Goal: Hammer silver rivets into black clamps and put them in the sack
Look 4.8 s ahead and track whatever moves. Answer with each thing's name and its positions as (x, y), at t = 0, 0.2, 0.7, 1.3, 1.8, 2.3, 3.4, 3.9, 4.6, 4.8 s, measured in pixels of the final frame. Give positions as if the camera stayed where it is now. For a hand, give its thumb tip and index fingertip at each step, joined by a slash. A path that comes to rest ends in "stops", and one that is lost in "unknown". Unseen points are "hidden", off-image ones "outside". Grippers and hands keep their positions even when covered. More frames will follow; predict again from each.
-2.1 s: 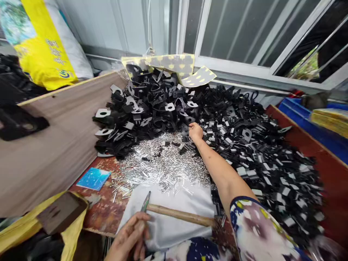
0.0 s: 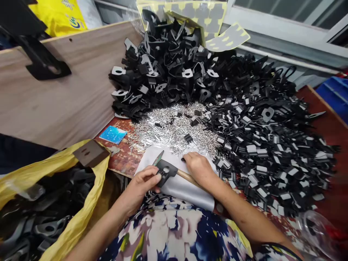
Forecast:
black clamp with round hole: (165, 172) (173, 167) (175, 167) (172, 168) (181, 170) (157, 167) (156, 163) (142, 181) (148, 189) (150, 186)
small black clip piece: (184, 159) (180, 161) (175, 172) (171, 172) hidden hidden hidden hidden hidden hidden
left hand: (163, 175)/(162, 178) (173, 173)/(173, 174) (177, 173)/(176, 175) (172, 175)/(171, 177) (186, 184)/(181, 189) (154, 173)/(148, 181) (154, 166)/(154, 172) (149, 186)/(147, 183) (148, 184)/(152, 182) (150, 180)/(155, 179)
right hand: (188, 161)/(184, 162) (184, 160)/(177, 159) (178, 175)/(168, 166) (201, 151)/(200, 154) (186, 184)/(184, 174) (178, 166)/(179, 170) (155, 178)/(152, 179) (158, 182)/(151, 179) (182, 179)/(185, 177) (189, 177)/(189, 175)

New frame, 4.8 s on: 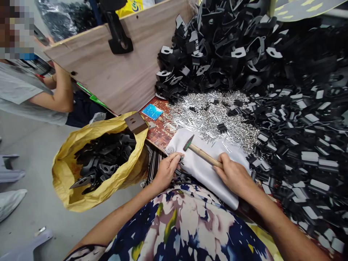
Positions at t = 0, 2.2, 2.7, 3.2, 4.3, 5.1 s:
wooden-handled hammer: (206, 156) (219, 160) stops
black clamp with round hole: hidden hidden hidden (225, 74) (203, 156) (203, 164)
small black clip piece: hidden hidden hidden hidden (287, 150) (235, 157)

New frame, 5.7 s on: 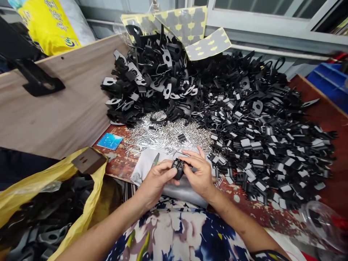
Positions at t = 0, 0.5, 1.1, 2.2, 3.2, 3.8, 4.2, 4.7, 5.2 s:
wooden-handled hammer: (184, 172) (184, 172) (184, 172) (184, 172) (184, 172) (184, 172) (178, 171) (172, 170) (160, 181)
black clamp with round hole: (178, 167) (175, 166) (163, 163) (162, 167) (157, 166) (153, 170) (151, 169) (129, 191) (144, 185)
small black clip piece: (180, 165) (174, 169) (161, 168) (157, 173) (151, 174) hidden hidden hidden hidden
left hand: (180, 169)/(181, 171) (176, 171)/(176, 175) (163, 171)/(162, 171) (161, 172)/(157, 178) (149, 162)/(153, 168) (150, 164)/(154, 168) (147, 165)/(151, 172) (126, 183)/(133, 183) (139, 179)/(149, 181)
right hand: (184, 163)/(176, 161) (179, 172)/(171, 167) (184, 144)/(183, 148) (185, 151)/(181, 154) (178, 153)/(171, 154) (158, 167)/(155, 170) (156, 173)/(154, 177) (180, 174)/(184, 171) (181, 184)/(168, 174)

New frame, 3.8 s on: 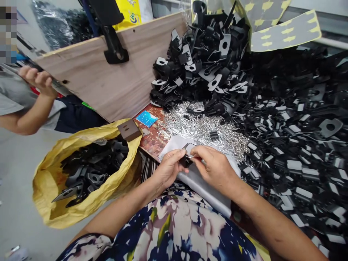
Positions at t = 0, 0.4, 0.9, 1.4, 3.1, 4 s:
wooden-handled hammer: (207, 167) (204, 165) (200, 164) (195, 171) (212, 166) (212, 166)
black clamp with round hole: (188, 158) (186, 157) (158, 169) (169, 168) hidden hidden
black clamp with round hole: hidden hidden hidden hidden (227, 103) (186, 163)
left hand: (187, 151)/(186, 156) (184, 152)/(183, 159) (158, 160)/(161, 163) (167, 161)/(173, 166) (140, 158)/(141, 156) (182, 163)/(180, 169)
right hand: (195, 157)/(190, 160) (192, 162)/(187, 165) (204, 170)/(209, 170) (208, 182)/(200, 167) (229, 109)/(232, 97) (217, 137)/(206, 134)

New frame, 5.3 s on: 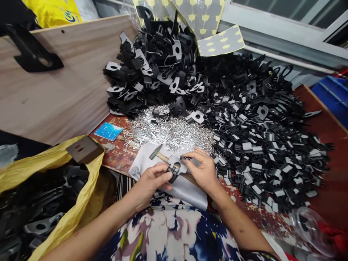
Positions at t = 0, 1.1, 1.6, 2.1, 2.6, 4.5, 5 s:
black clamp with round hole: (175, 168) (163, 164) (162, 161) (164, 164) (159, 163) hidden hidden
small black clip piece: (185, 157) (161, 168) (163, 166) hidden hidden hidden hidden
left hand: (174, 174)/(175, 175) (163, 173)/(162, 176) (168, 170)/(165, 174) (168, 169)/(159, 178) (157, 169)/(153, 176) unknown
right hand: (187, 159)/(182, 159) (181, 144)/(177, 147) (182, 153)/(184, 152) (179, 168)/(174, 164) (182, 165)/(180, 168) unknown

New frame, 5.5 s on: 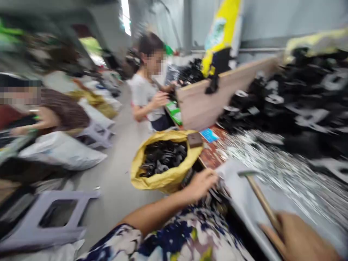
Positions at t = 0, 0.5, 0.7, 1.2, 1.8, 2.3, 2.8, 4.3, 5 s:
wooden-handled hammer: (264, 203) (277, 219) (277, 226) (263, 222) (273, 204) (275, 207) (276, 210) stops
blue square card: (209, 135) (209, 135) (209, 135) (209, 135) (209, 135) (209, 135) (231, 136) (213, 96) (213, 87)
left hand: (225, 183)/(221, 186) (234, 187)/(235, 196) (230, 185)/(233, 195) (230, 185)/(232, 195) (174, 145)/(171, 147) (192, 125)/(191, 131) (204, 130)/(206, 126) (222, 74)/(211, 81) (217, 81)/(206, 78)
right hand: (265, 224)/(277, 232) (303, 254)/(292, 223) (299, 260)/(293, 228) (284, 248)/(274, 221) (270, 187)/(261, 185) (210, 144)/(214, 139) (242, 130)/(232, 127) (213, 96)/(211, 100) (232, 120)/(231, 120)

